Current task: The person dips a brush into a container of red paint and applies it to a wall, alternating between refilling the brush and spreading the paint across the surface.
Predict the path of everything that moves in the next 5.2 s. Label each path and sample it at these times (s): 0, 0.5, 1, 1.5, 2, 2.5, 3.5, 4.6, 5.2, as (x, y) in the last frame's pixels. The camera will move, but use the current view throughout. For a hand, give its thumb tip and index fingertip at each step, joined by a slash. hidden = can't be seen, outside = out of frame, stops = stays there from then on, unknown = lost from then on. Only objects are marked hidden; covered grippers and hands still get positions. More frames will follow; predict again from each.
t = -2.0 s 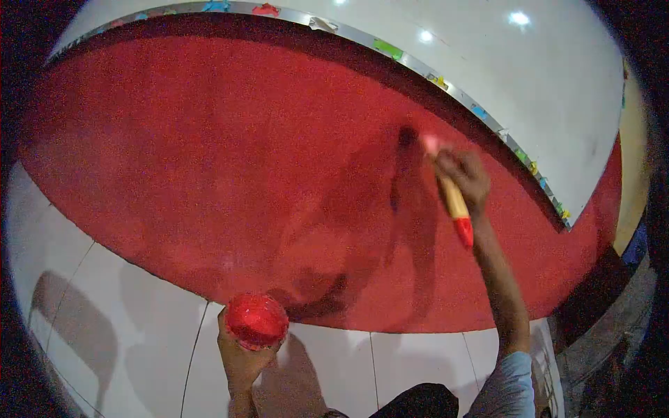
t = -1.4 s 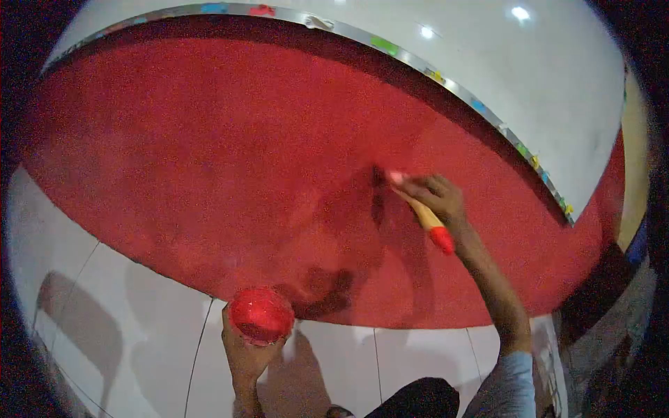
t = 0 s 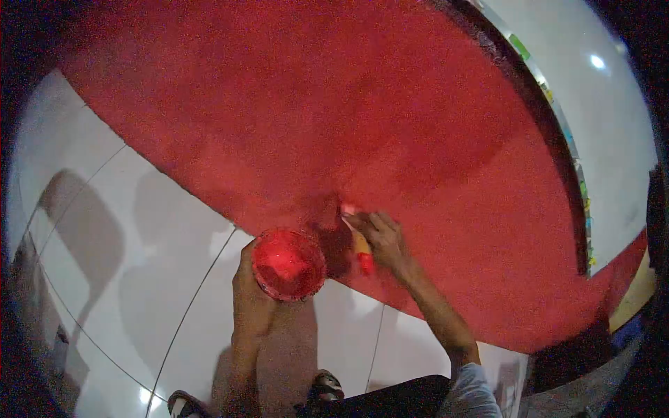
red paint container: (289, 264) (312, 292) (321, 298) (321, 296) (324, 286) (259, 279) (233, 274) hidden hidden
paintbrush with yellow and red handle: (356, 235) (378, 256) (344, 280) (343, 280) (358, 260) (420, 199) (397, 177) (288, 231) (278, 252)
left hand: (301, 277)/(265, 237) (325, 301)/(290, 271) (323, 288)/(311, 268) (317, 288)/(311, 269) (341, 294)/(305, 268) (283, 292)/(238, 262) (257, 288)/(209, 259) unknown
right hand: (359, 232)/(347, 219) (365, 268)/(366, 245) (335, 297)/(329, 279) (335, 292)/(331, 273) (365, 256)/(355, 253) (405, 198)/(406, 186) (378, 193)/(376, 184) (298, 227)/(288, 219) (285, 239)/(280, 231)

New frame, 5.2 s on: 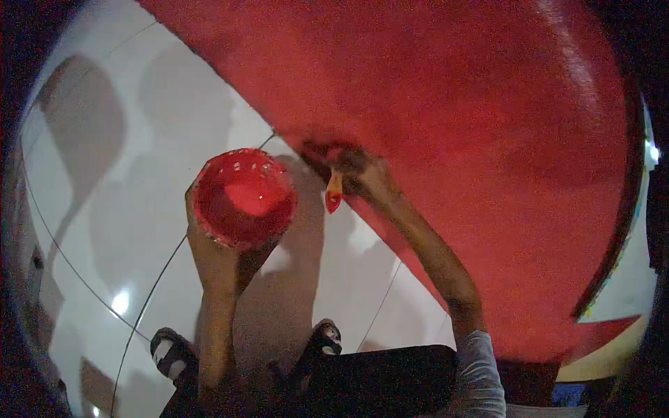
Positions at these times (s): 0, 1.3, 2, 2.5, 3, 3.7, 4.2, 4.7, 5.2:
red paint container: hidden (288, 215) (293, 214) (297, 213) (295, 212) (330, 227) (352, 232) (375, 237) (369, 244)
paintbrush with yellow and red handle: (336, 178) (575, 91) (417, 129) (533, 146) (563, 173) (500, 196) (552, 211) (505, 212) (521, 213)
right hand: (351, 165)/(347, 153) (483, 106)/(482, 88) (418, 136)/(418, 114) (520, 135)/(523, 130) (513, 161)/(516, 154) (474, 181)/(480, 175) (509, 188)/(516, 182) (477, 194)/(478, 188) (484, 206)/(491, 194)

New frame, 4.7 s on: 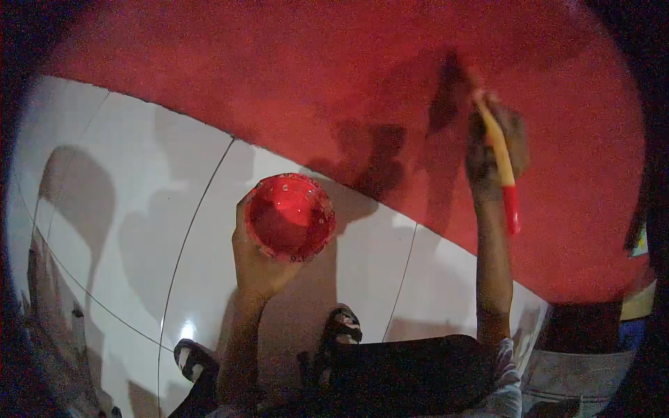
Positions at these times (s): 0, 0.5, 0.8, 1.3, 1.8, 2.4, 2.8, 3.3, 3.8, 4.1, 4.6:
red paint container: (291, 217) (290, 227) (294, 226) (319, 243) (319, 251) (330, 247) (348, 238) (304, 218) (273, 214) (263, 223) (240, 219)
paintbrush with yellow and red handle: (491, 127) (519, 123) (362, 198) (434, 216) (351, 243) (378, 221) (395, 213) (515, 159) (533, 132) (375, 192) (365, 181)
left hand: (313, 239)/(265, 188) (319, 252)/(265, 198) (309, 242)/(268, 199) (322, 258)/(287, 207) (322, 253)/(319, 216) (329, 249)/(323, 213) (356, 237)/(341, 200) (334, 238)/(274, 191) (309, 235)/(241, 190) (294, 243)/(231, 196) (271, 240)/(206, 195)
right hand: (435, 115)/(436, 107) (459, 130)/(463, 109) (371, 189)/(365, 171) (411, 232)/(424, 193) (340, 268)/(336, 238) (360, 233)/(361, 212) (412, 213)/(399, 202) (501, 120)/(509, 111) (514, 124)/(519, 119) (382, 179)/(386, 168) (363, 173)/(366, 154)

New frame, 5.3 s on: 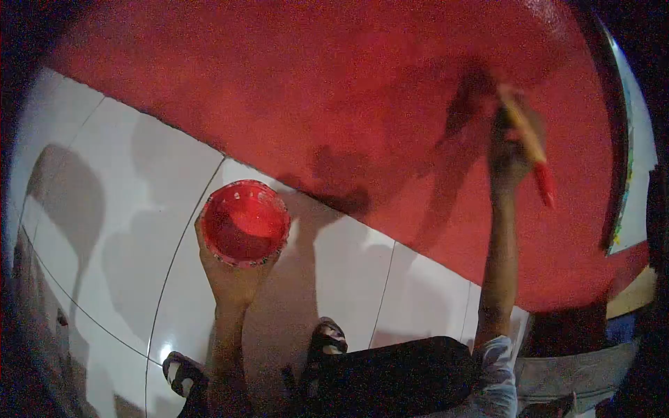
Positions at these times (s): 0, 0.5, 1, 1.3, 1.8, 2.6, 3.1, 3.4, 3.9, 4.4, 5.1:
red paint container: (245, 224) (275, 229) (288, 239) (296, 224) (305, 226) (294, 216) (282, 237) (301, 235) (249, 238) (241, 241) (227, 247)
paintbrush with yellow and red handle: (518, 120) (476, 150) (404, 218) (582, 135) (609, 124) (411, 205) (428, 206) (487, 175) (388, 174) (390, 168) (510, 12)
left hand: (286, 244)/(218, 198) (308, 254)/(244, 201) (322, 265)/(256, 210) (332, 250)/(268, 198) (345, 253)/(276, 196) (327, 244)/(262, 190) (317, 263)/(249, 206) (343, 259)/(269, 203) (299, 262)/(214, 202) (279, 260)/(208, 205) (263, 276)/(187, 216)
right hand: (483, 129)/(482, 127) (468, 140)/(462, 137) (405, 197)/(409, 194) (529, 134)/(530, 130) (555, 122)/(554, 112) (428, 179)/(430, 175) (435, 201)/(440, 193) (469, 163)/(472, 158) (412, 159)/(409, 145) (394, 142)/(407, 144) (501, 23)/outside

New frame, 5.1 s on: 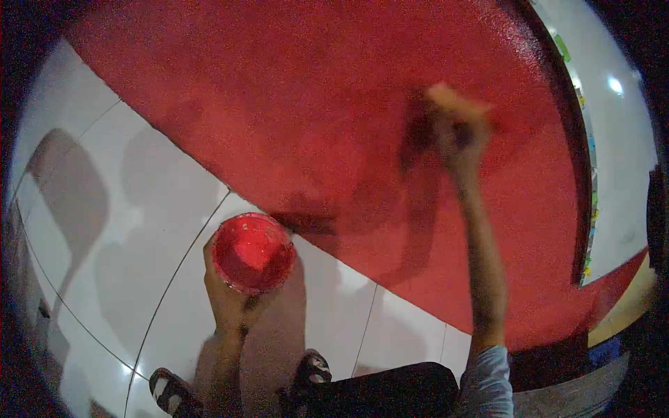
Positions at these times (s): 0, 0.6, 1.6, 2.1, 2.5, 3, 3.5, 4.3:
red paint container: (254, 253) (226, 249) (236, 248) (258, 250) (292, 265) (273, 255) (258, 249) (255, 247)
paintbrush with yellow and red handle: (450, 101) (304, 200) (464, 154) (561, 138) (390, 236) (520, 172) (514, 208) (499, 218)
left hand: (278, 274)/(225, 229) (255, 269)/(200, 226) (269, 271)/(211, 224) (298, 274)/(233, 224) (333, 289)/(265, 239) (312, 282)/(249, 223) (295, 280)/(234, 221) (284, 276)/(234, 224)
right hand: (442, 110)/(439, 93) (298, 200)/(297, 190) (456, 152)/(460, 145) (550, 134)/(548, 118) (398, 234)/(394, 223) (522, 164)/(526, 161) (463, 208)/(470, 210) (483, 209)/(489, 203)

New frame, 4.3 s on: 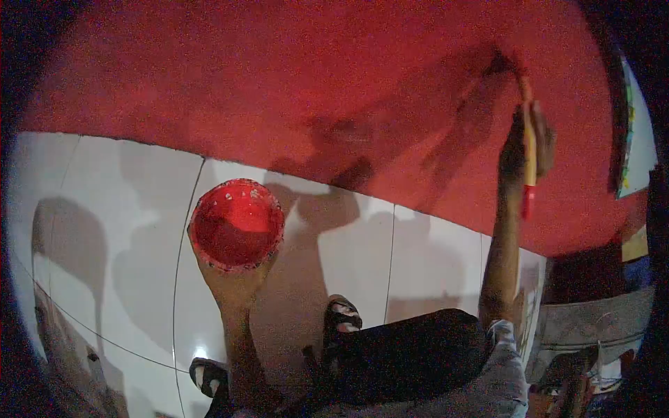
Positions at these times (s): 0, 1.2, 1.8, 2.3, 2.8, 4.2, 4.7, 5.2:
red paint container: (237, 226) (241, 228) (237, 227) (243, 229) (241, 231) (394, 213) (358, 172) (398, 191)
paintbrush with yellow and red handle: (528, 131) (468, 164) (426, 184) (399, 196) (377, 196) (514, 244) (535, 147) (533, 148)
left hand: (280, 247)/(208, 208) (279, 247)/(210, 213) (276, 248)/(205, 212) (278, 250)/(210, 210) (281, 252)/(208, 211) (409, 243)/(387, 191) (392, 206)/(329, 150) (447, 222)/(353, 146)
right hand: (508, 119)/(513, 112) (448, 159)/(449, 151) (425, 174)/(427, 163) (389, 190)/(388, 183) (375, 188)/(372, 179) (499, 247)/(506, 232) (531, 147)/(530, 138) (524, 148)/(521, 142)

